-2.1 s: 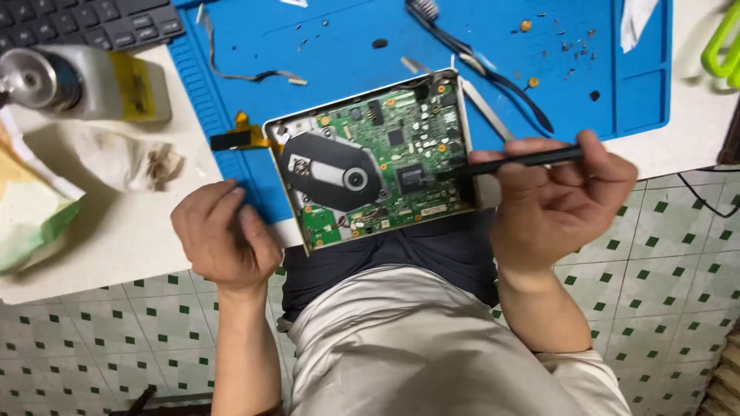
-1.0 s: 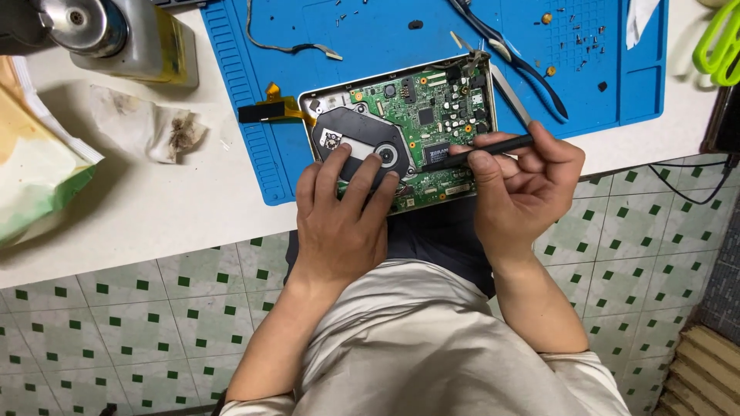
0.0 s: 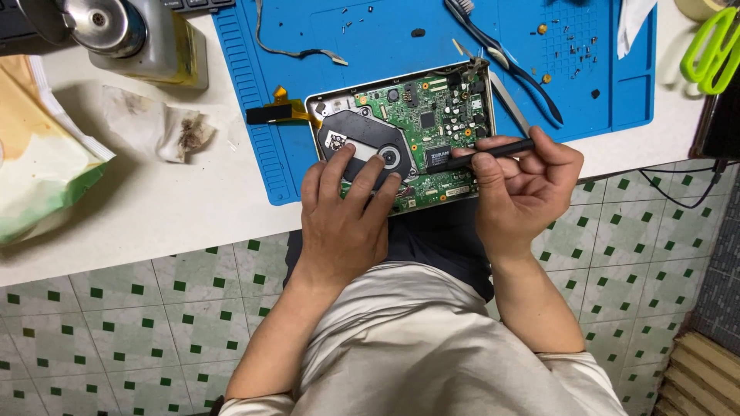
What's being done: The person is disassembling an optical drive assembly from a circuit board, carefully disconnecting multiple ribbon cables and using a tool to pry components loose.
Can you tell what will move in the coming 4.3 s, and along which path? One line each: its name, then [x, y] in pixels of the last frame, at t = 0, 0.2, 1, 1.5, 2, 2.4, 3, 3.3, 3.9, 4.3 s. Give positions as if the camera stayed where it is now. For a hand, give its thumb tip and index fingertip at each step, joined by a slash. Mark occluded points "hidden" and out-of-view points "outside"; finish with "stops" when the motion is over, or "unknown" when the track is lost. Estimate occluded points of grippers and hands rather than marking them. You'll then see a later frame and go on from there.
black precision screwdriver: [483, 155] [485, 155] [482, 167] [476, 172] [469, 176] [482, 173] [496, 162] [492, 150] [492, 149] [510, 195]
left hand: [380, 197]/[396, 178] [383, 195]/[397, 178] [383, 195]/[396, 178] [383, 194]/[397, 178] [384, 196]/[399, 178] [389, 190]/[401, 175] [417, 183]/[417, 182] [401, 172]/[401, 170] [428, 175]/[419, 173] [426, 180]/[423, 182]
right hand: [484, 158]/[529, 140] [487, 157]/[532, 139] [475, 166]/[523, 157] [468, 176]/[513, 170] [458, 175]/[505, 167] [476, 176]/[530, 159] [489, 163]/[549, 141] [487, 152]/[547, 126] [489, 150]/[547, 124] [499, 197]/[596, 187]

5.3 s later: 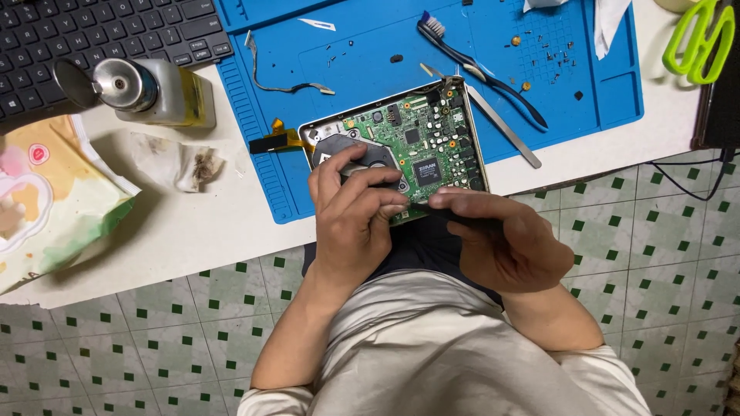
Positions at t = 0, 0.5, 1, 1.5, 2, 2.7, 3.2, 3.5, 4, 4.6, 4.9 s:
black precision screwdriver: [466, 218] [466, 205] [458, 185] [445, 187] [434, 188] [428, 190] [426, 189] [424, 186] [425, 181] [425, 184] [421, 186]
left hand: [407, 202]/[403, 206] [412, 197]/[407, 205] [382, 200]/[391, 194] [384, 208]/[389, 188] [386, 214]/[391, 186] stops
right hand: [455, 218]/[489, 206] [446, 210]/[501, 190] [449, 192]/[493, 170] [433, 194]/[470, 169] [419, 193]/[444, 175] [412, 193]/[432, 181] [411, 192]/[430, 182] [410, 191]/[433, 175] [415, 190]/[438, 163] [413, 189]/[434, 170] [409, 191]/[425, 176]

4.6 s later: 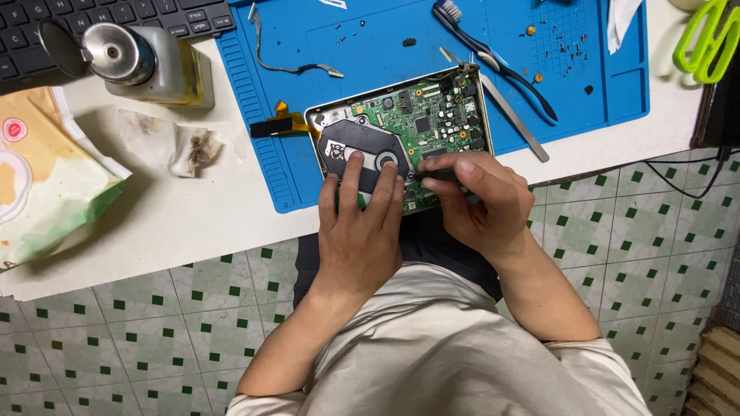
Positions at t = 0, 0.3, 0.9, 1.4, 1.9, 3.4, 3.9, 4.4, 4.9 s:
left hand: [391, 209]/[401, 176] [390, 209]/[402, 176] [408, 223]/[401, 177] [396, 199]/[401, 175] [396, 196]/[400, 176] [395, 198]/[399, 177] [393, 199]/[399, 177] [394, 197]/[397, 177] [398, 195]/[399, 176]
right hand: [427, 180]/[456, 159] [424, 181]/[446, 166] [419, 178]/[456, 160] [419, 176]/[456, 148] [418, 180]/[462, 146] [425, 177]/[469, 161] [422, 171]/[470, 151] [433, 172]/[457, 148] [421, 179]/[462, 163]

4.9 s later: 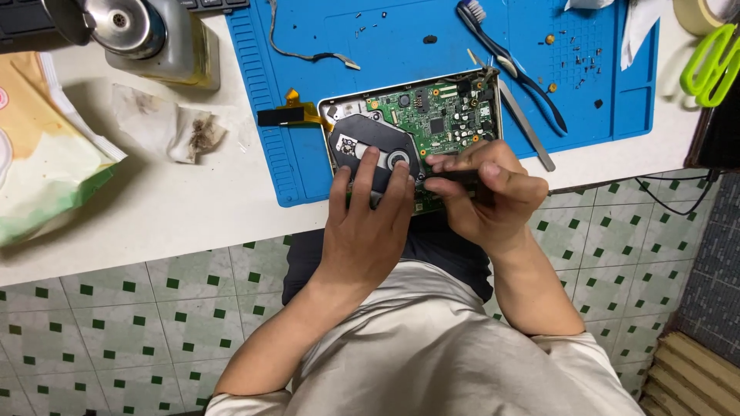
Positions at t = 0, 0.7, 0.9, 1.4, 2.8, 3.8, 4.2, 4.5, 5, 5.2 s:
black precision screwdriver: [460, 176] [464, 169] [459, 178] [465, 172] [547, 148] [521, 160] [490, 163] [488, 164] [478, 179] [473, 170]
left hand: [409, 196]/[411, 177] [407, 196]/[410, 177] [405, 196]/[410, 175] [407, 199]/[411, 180] [436, 219]/[436, 182] [423, 208]/[414, 179] [415, 202]/[414, 185] stops
right hand: [435, 182]/[485, 170] [438, 177]/[490, 157] [437, 180]/[484, 167] [444, 177]/[490, 157] [547, 149]/[597, 117] [487, 172]/[571, 146] [463, 171]/[539, 146] [462, 171]/[533, 147] [450, 185]/[513, 166] [446, 179]/[505, 154]

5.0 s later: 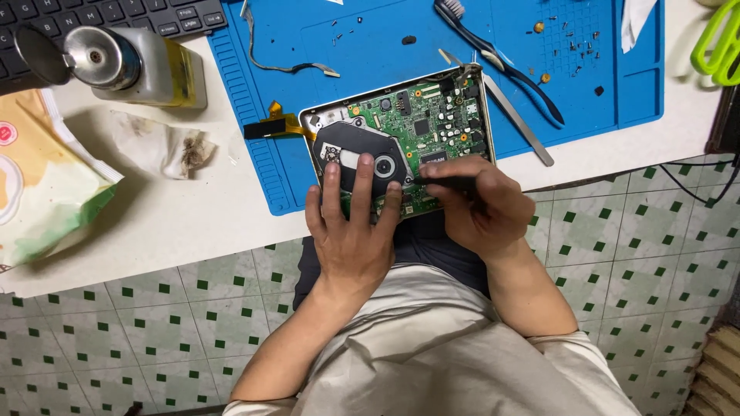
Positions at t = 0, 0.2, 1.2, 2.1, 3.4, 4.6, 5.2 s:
black precision screwdriver: [454, 183] [448, 174] [435, 166] [439, 185] [451, 186] [670, 180] [682, 186]
left hand: [391, 204]/[397, 190] [393, 204]/[397, 189] [392, 201]/[396, 184] [395, 204]/[394, 186] [421, 187]/[417, 176] [487, 157]/[490, 164] [541, 68]/[561, 69]
right hand: [431, 188]/[483, 170] [426, 183]/[474, 157] [415, 177]/[461, 147] [423, 187]/[448, 174] [442, 192]/[476, 178] [655, 174]/outside [671, 182]/outside

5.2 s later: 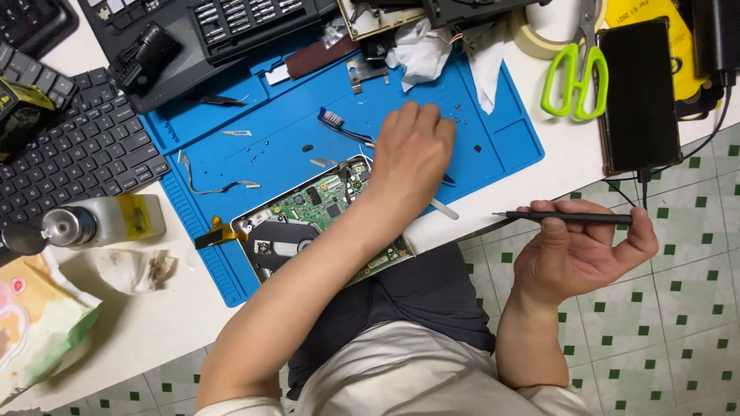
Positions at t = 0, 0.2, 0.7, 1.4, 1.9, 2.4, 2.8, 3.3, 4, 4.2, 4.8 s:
black precision screwdriver: [569, 217] [567, 216] [414, 165] [287, 89] [291, 134] [298, 152] [275, 151] [268, 162] [420, 205] [412, 197] [382, 202]
open disc player with circuit board and optical drive: [321, 233] [321, 233] [321, 233] [321, 233] [321, 233] [321, 233] [321, 233] [321, 233] [313, 231] [308, 227] [285, 205]
left hand: [424, 141]/[436, 140] [384, 147]/[394, 151] [188, 244]/[199, 242] [248, 165]/[245, 154] [248, 159]/[259, 172] [257, 161]/[266, 172] [261, 164]/[270, 175] [258, 167]/[268, 178] [225, 288]/[245, 299] [221, 284]/[242, 291] [248, 241]/[270, 246]
right hand: [558, 215]/[632, 218] [555, 213]/[630, 214] [397, 180]/[442, 135] [285, 104]/[292, 44] [299, 145]/[308, 97] [312, 164]/[314, 131] [287, 170]/[286, 125] [275, 174]/[258, 151] [417, 216]/[417, 179] [406, 208]/[412, 172] [384, 199]/[403, 166]

